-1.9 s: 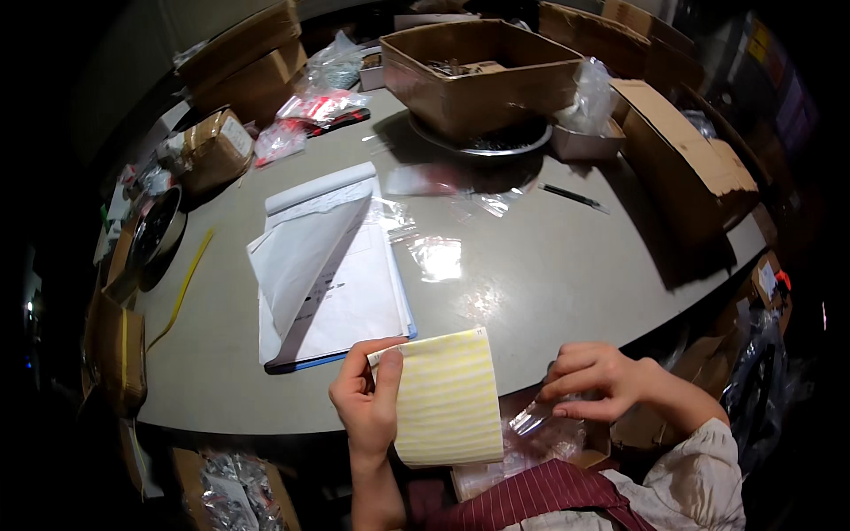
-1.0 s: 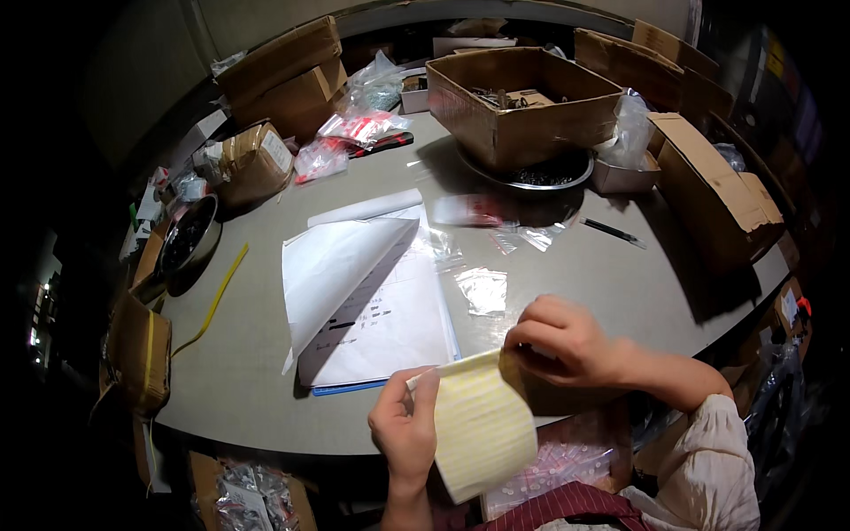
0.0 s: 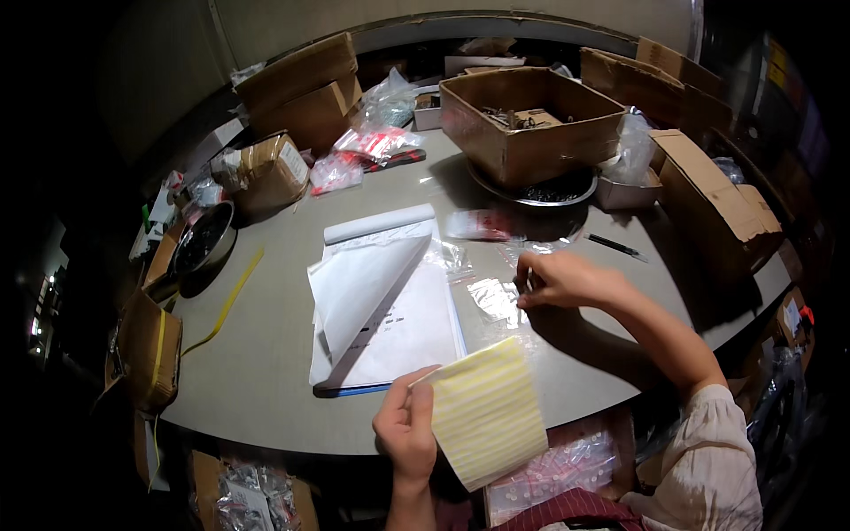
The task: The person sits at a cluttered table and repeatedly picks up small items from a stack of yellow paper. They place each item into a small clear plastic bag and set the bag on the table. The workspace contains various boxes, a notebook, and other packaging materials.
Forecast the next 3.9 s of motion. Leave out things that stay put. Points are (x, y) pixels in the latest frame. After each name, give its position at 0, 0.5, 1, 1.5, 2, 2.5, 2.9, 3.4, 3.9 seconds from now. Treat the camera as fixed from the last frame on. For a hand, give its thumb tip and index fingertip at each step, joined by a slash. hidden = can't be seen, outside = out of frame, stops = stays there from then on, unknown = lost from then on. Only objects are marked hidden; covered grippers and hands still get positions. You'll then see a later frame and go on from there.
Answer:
yellow sticker sheet: (487, 413) (488, 431) (490, 447) (495, 432) (495, 427) (495, 436) (491, 447) (494, 434) (495, 431)
left hand: (421, 384)/(432, 370) (445, 385)/(443, 394) (454, 383)/(455, 385) (449, 382)/(452, 391) (444, 384)/(446, 384) (453, 384)/(451, 386) (451, 385)/(449, 388) (444, 383)/(446, 394) (449, 384)/(448, 385)
right hand: (520, 305)/(527, 283) (590, 413)/(581, 400) (484, 386)/(475, 372) (488, 357)/(479, 337) (509, 304)/(506, 282) (589, 401)/(581, 390) (502, 389)/(486, 369) (513, 311)/(514, 301) (519, 242)/(520, 236)

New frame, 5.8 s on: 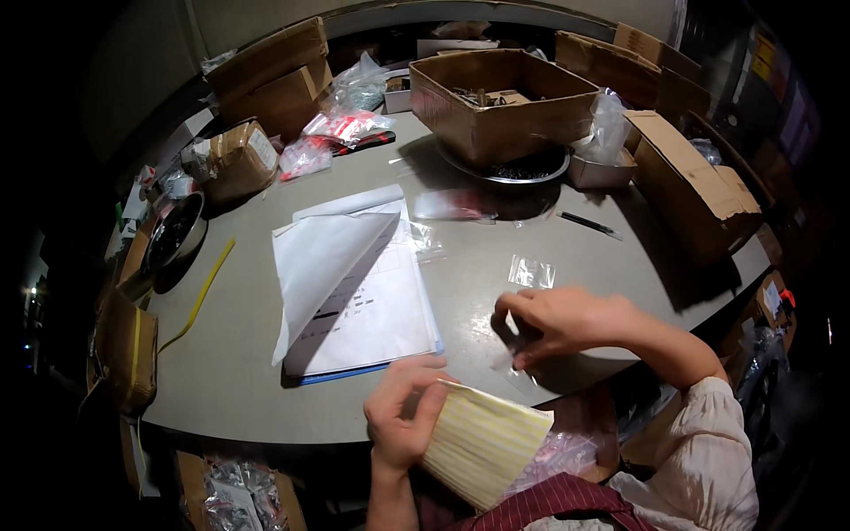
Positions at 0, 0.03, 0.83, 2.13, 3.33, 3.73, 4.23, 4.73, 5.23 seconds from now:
yellow sticker sheet: (483, 441) (484, 442) (476, 440) (478, 401) (508, 434) (495, 434) (498, 437) (483, 439) (496, 436)
small clear zip bag: (531, 272) (531, 272) (520, 393) hidden hidden hidden hidden hidden hidden
left hand: (440, 386)/(444, 384) (439, 385)/(443, 383) (419, 384)/(427, 379) (425, 343)/(427, 348) (502, 372)/(498, 370) (465, 371)/(467, 368) (445, 381)/(446, 377) (473, 393)/(465, 378) (489, 389)/(486, 375)
right hand: (521, 360)/(515, 318) (525, 366)/(519, 326) (556, 413)/(526, 395) (427, 254)/(425, 242) (519, 324)/(523, 313) (555, 377)/(547, 367) (531, 412)/(516, 385) (514, 400)/(507, 380) (513, 389)/(506, 372)

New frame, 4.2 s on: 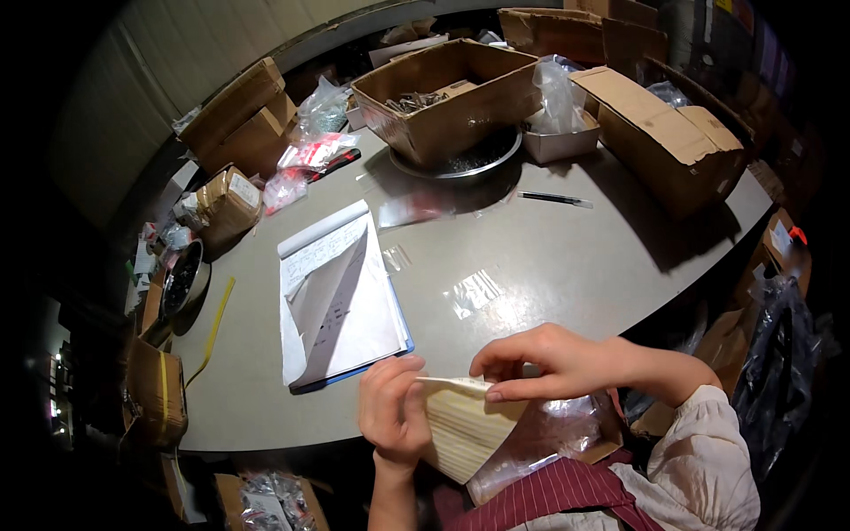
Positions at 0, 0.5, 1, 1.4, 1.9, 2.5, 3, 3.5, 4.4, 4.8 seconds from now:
yellow sticker sheet: (467, 425) (459, 428) (472, 425) (473, 416) (464, 408) (459, 411) stops
small clear zip bag: (473, 293) (473, 293) (473, 293) (473, 293) (469, 295) (540, 426) hidden hidden hidden hidden
small clear zip bag: (396, 258) (396, 258) (396, 258) (396, 258) (396, 258) (396, 258) (396, 258) (396, 258) (400, 263) (525, 409)
left hand: (412, 377)/(413, 373) (445, 385)/(437, 372) (462, 380)/(457, 367) (462, 377)/(459, 364) (444, 377)/(439, 367) (434, 380)/(434, 371) (440, 381)/(436, 370) (441, 380)/(436, 369) (441, 374)/(436, 364) (433, 379)/(431, 368)
right hand: (494, 399)/(484, 373) (484, 388)/(476, 369) (482, 377)/(475, 362) (481, 360)/(473, 352) (493, 307)/(488, 301) (557, 421)/(550, 411) (452, 371)/(447, 359) (447, 366)/(445, 358) (432, 283)/(418, 275) (563, 399)/(549, 398)

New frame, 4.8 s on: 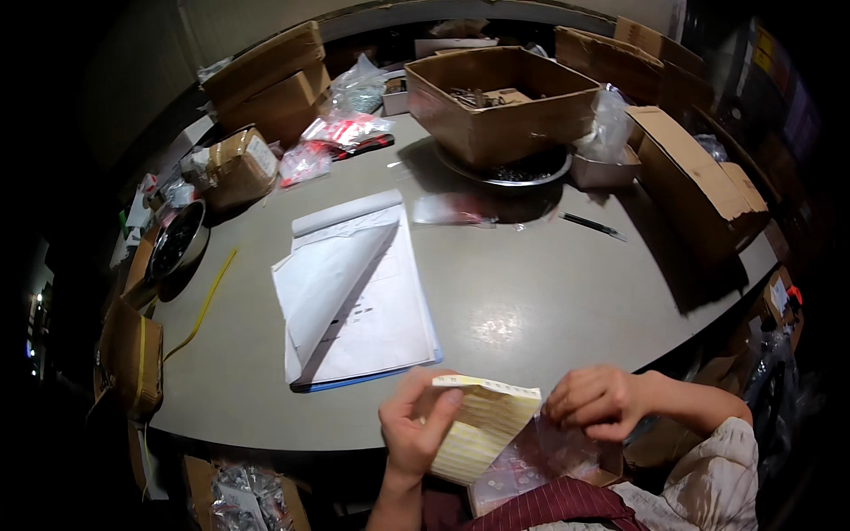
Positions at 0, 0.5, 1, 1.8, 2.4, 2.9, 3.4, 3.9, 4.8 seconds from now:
yellow sticker sheet: (481, 427) (517, 432) (513, 432) (515, 425) (510, 428) (514, 429) (510, 431) (515, 429) (519, 427)
small clear zip bag: hidden hidden hidden (531, 256) (552, 299) (574, 338) hidden hidden hidden
small clear zip bag: hidden hidden hidden (513, 281) (552, 320) stops
small clear zip bag: hidden hidden hidden hidden (537, 286) (537, 286) (537, 286) (537, 286) (578, 290)
left hand: (458, 395)/(457, 383) (508, 379)/(509, 369) (502, 379)/(499, 367) (504, 379)/(501, 371) (497, 378)/(495, 372) (500, 387)/(499, 377) (497, 386)/(500, 376) (499, 391)/(500, 383) (506, 388)/(503, 377)
right hand: (584, 425)/(570, 424) (528, 379)/(525, 358) (520, 374)/(518, 361) (556, 300)/(559, 297) (555, 307)/(559, 294) (595, 371)/(585, 360) (540, 386)/(535, 369) (544, 363)/(540, 356) (577, 343)/(569, 331)

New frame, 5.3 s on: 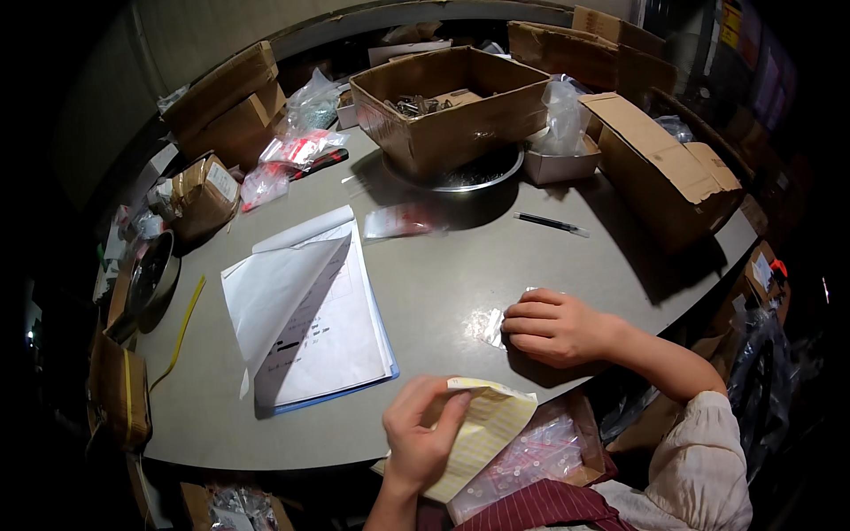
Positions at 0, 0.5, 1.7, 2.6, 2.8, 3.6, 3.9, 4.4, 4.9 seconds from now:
yellow sticker sheet: (483, 435) (478, 435) (480, 433) (456, 446) (428, 444) (432, 436) stops
black pen: (551, 224) (551, 224) (551, 224) (551, 224) (551, 224) (551, 224) (540, 195) (500, 262) (500, 262)
small clear zip bag: (495, 328) (387, 264) (387, 264) (387, 264) (387, 264) hidden hidden hidden hidden
small clear zip bag: (534, 292) (548, 305) (548, 305) (537, 417) hidden hidden hidden hidden hidden
left hand: (463, 397)/(460, 387) (462, 397)/(460, 386) (461, 398)/(459, 387) (415, 411)/(413, 399) (381, 403)/(377, 389) (391, 401)/(391, 394) (392, 396)/(391, 384) (405, 403)/(406, 386) (404, 402)/(406, 390)
right hand: (525, 344)/(519, 336) (517, 397)/(509, 377) (522, 365)/(519, 356) (556, 421)/(544, 415) (448, 315)/(441, 302) (527, 363)/(523, 351) (492, 221)/(511, 199) (472, 383)/(469, 367) (460, 395)/(451, 381)

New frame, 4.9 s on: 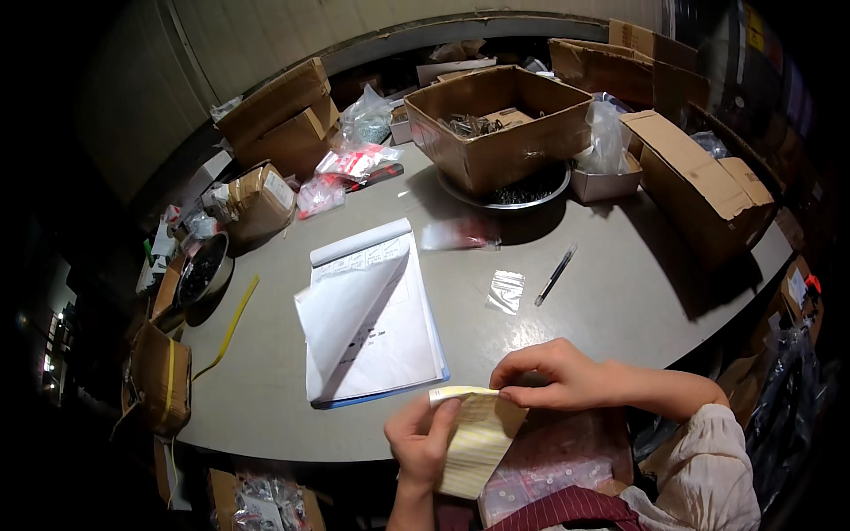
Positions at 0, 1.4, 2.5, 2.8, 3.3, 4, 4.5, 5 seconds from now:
small clear zip bag: hidden hidden (460, 340) (460, 340) (460, 340) (521, 400) hidden hidden
left hand: (452, 404)/(454, 392) (459, 401)/(458, 392) (463, 408)/(462, 401) (462, 408)/(461, 399) (472, 407)/(467, 402) (456, 443)/(455, 430) (454, 430)/(450, 418) (458, 425)/(454, 414)
right hand: (506, 398)/(498, 386) (498, 280)/(500, 277) (472, 406)/(461, 393) (466, 402)/(459, 387) (484, 366)/(477, 354) (578, 414)/(558, 412) (521, 426)/(520, 411) (525, 417)/(519, 410)

